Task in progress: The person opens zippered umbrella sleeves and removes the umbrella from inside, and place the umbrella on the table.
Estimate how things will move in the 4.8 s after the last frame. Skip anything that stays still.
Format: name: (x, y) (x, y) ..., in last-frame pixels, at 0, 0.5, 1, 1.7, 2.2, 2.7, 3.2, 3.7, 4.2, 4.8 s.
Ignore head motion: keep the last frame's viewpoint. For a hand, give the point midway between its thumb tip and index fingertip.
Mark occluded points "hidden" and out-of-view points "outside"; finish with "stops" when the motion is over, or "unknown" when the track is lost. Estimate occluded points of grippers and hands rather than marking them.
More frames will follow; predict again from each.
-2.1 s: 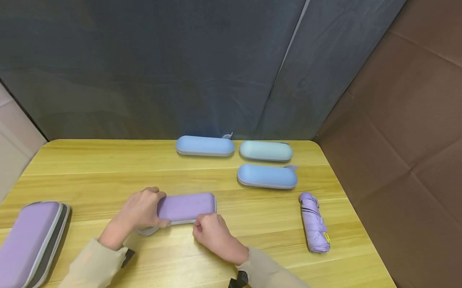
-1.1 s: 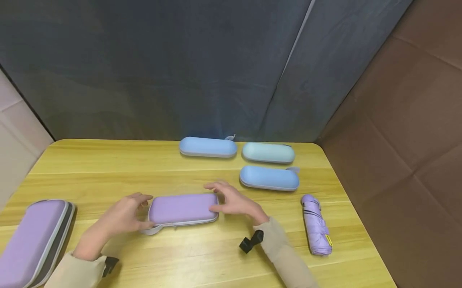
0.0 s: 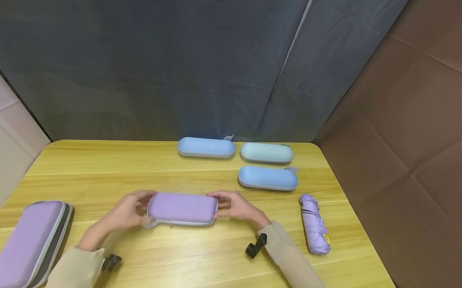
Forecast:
purple zippered case with strap: (183, 209) (185, 206) (193, 210) (194, 212) (194, 213) (187, 213) (181, 213) (180, 213) (181, 214) (170, 213)
left hand: (147, 205) (155, 192) (175, 183) (189, 181) (190, 191) (174, 193) (165, 200) (163, 201) (164, 201) (150, 201)
right hand: (201, 206) (200, 213) (197, 227) (197, 227) (203, 214) (193, 204) (183, 196) (180, 200) (184, 199) (193, 190)

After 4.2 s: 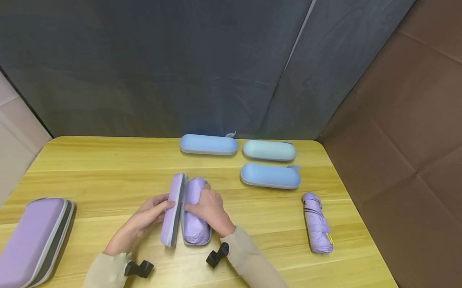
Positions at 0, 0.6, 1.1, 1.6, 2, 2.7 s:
purple zippered case with strap: (183, 211) (172, 211) (133, 219) (97, 227) (89, 228) (86, 228)
plain purple folded umbrella: (196, 211) (203, 204) (242, 210) (283, 221) (297, 225) (310, 226)
left hand: (165, 198) (152, 198) (109, 206) (77, 209) (75, 210) (82, 212)
right hand: (186, 196) (195, 188) (231, 192) (274, 204) (288, 209) (301, 211)

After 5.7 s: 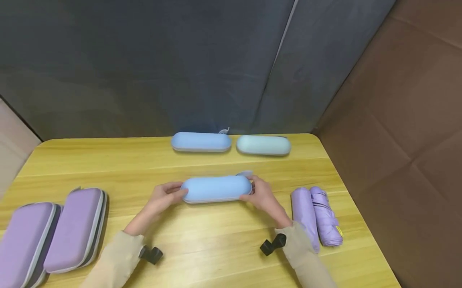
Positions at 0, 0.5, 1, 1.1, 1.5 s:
light blue zippered case: (217, 189) (201, 197) stops
left hand: (177, 185) (159, 195) (170, 197) (173, 198) (174, 201)
right hand: (234, 186) (220, 195) (219, 182) (217, 182) (214, 184)

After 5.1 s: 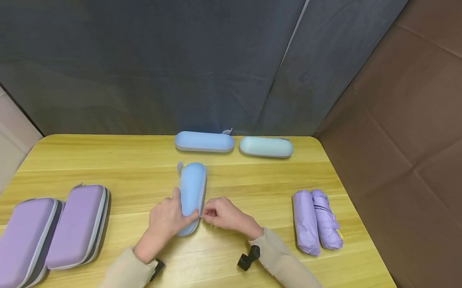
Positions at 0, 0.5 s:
left hand: (178, 204) (183, 178)

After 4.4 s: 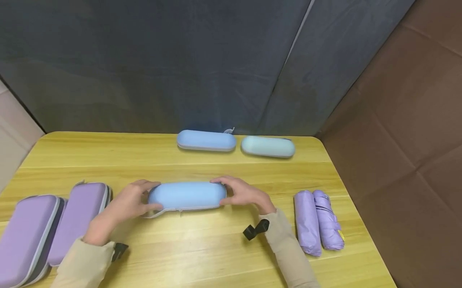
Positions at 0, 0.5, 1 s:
light blue zippered case: (187, 196) (190, 199) (196, 203)
left hand: (154, 194) (157, 183) (182, 170)
right hand: (205, 192) (205, 208) (198, 223)

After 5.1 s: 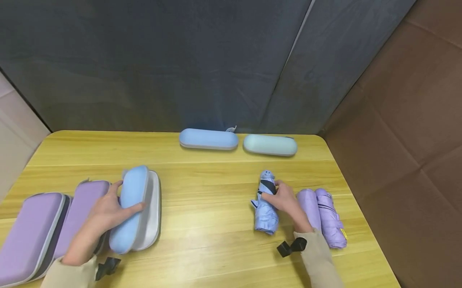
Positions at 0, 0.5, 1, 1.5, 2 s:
purple zippered case with strap: (84, 220) (78, 221) (68, 222) stops
light blue zippered case: (136, 210) (124, 210) (116, 211) stops
blue folded umbrella: (266, 203) (284, 210) (291, 212) stops
left hand: (122, 191) (116, 192) (109, 195) (107, 196) (139, 167)
right hand: (257, 189) (275, 194) (280, 196) (280, 193) (256, 174)

